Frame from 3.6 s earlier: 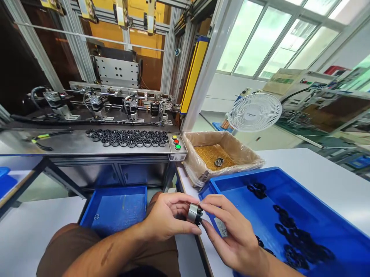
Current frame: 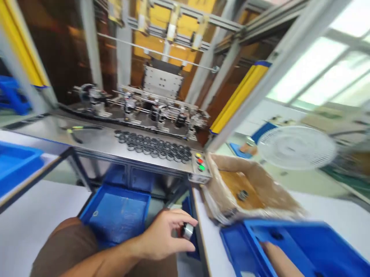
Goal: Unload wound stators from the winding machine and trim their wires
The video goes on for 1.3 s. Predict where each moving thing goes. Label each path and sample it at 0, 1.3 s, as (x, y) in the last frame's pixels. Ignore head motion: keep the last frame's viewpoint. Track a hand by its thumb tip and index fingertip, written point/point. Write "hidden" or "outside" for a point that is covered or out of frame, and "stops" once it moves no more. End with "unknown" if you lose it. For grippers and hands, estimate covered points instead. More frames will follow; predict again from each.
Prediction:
silver metal stator core: (188, 231) (224, 264)
black plastic stator end cap: (182, 230) (218, 260)
left hand: (198, 255)/(200, 226) outside/(233, 250)

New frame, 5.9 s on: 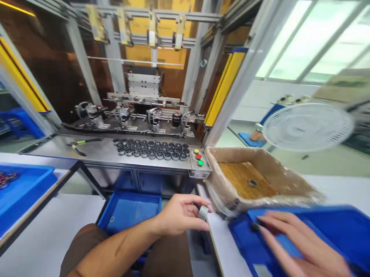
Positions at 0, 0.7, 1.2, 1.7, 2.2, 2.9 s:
silver metal stator core: (203, 212) (216, 253) (215, 253) (205, 223) (206, 228) (218, 251)
black plastic stator end cap: (256, 226) (224, 261) (223, 260) (204, 229) (201, 227) (211, 248)
black plastic stator end cap: hidden hidden hidden (299, 226) (316, 224) (226, 256)
left hand: (212, 233)/(210, 206) outside/(224, 242) outside/(226, 242) (208, 229)/(213, 217) (215, 244)/(218, 224) outside/(230, 241)
right hand: (263, 234)/(258, 224) (235, 269)/(225, 251) (232, 272)/(223, 255) (288, 210)/(294, 211) (284, 208)/(291, 220) (238, 259)/(228, 244)

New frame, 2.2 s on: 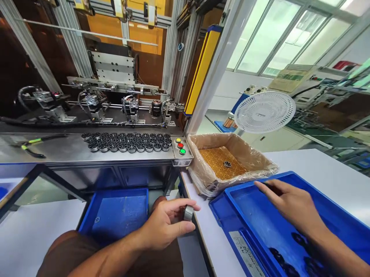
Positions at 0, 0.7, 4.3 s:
silver metal stator core: (188, 213) (200, 232) hidden
silver metal stator core: (227, 164) (227, 164) (193, 215)
black plastic stator end cap: (184, 213) (195, 231) hidden
black plastic stator end cap: (272, 189) (208, 235) hidden
left hand: (198, 227)/(199, 206) (215, 261)/(211, 220) (201, 249)/(201, 204)
right hand: (250, 181)/(255, 189) (217, 235)/(209, 225) (217, 229)/(215, 219)

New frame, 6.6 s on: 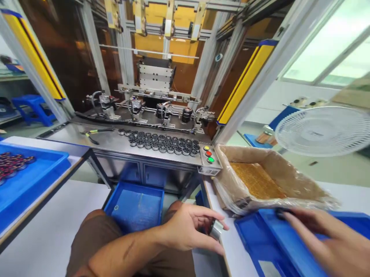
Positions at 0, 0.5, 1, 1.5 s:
silver metal stator core: (217, 229) (229, 243) (228, 244) (227, 246)
black plastic stator end cap: (212, 226) (223, 239) (222, 241) (222, 243)
black plastic stator end cap: (283, 213) (238, 250) (237, 251) (238, 254)
left hand: (224, 266)/(224, 220) outside/(238, 236) outside/(237, 235) outside/(237, 238)
right hand: (278, 214)/(280, 215) (251, 250)/(240, 238) (252, 256)/(240, 240) (247, 263)/(239, 247)

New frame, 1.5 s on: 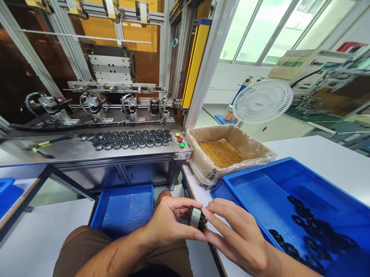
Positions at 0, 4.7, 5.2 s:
left hand: (205, 246)/(204, 207) (117, 203)/(120, 207) (39, 225)/(45, 229)

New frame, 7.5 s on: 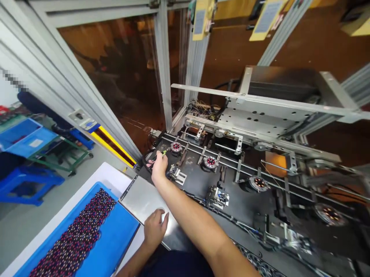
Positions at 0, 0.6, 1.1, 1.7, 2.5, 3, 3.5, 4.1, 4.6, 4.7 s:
green and black wire cutters: (161, 155) (164, 154) (154, 159) (201, 174) (253, 214) (265, 208) (267, 204) (364, 264) (347, 248) (346, 246)
right hand: (159, 149)/(157, 150) (160, 149)/(159, 150) (151, 156)/(150, 157) (198, 169)/(196, 168) (253, 228)/(235, 205) (265, 208)/(258, 206) (264, 205)/(259, 204) outside/(356, 259) (361, 260)/(341, 245) (361, 259)/(342, 247)

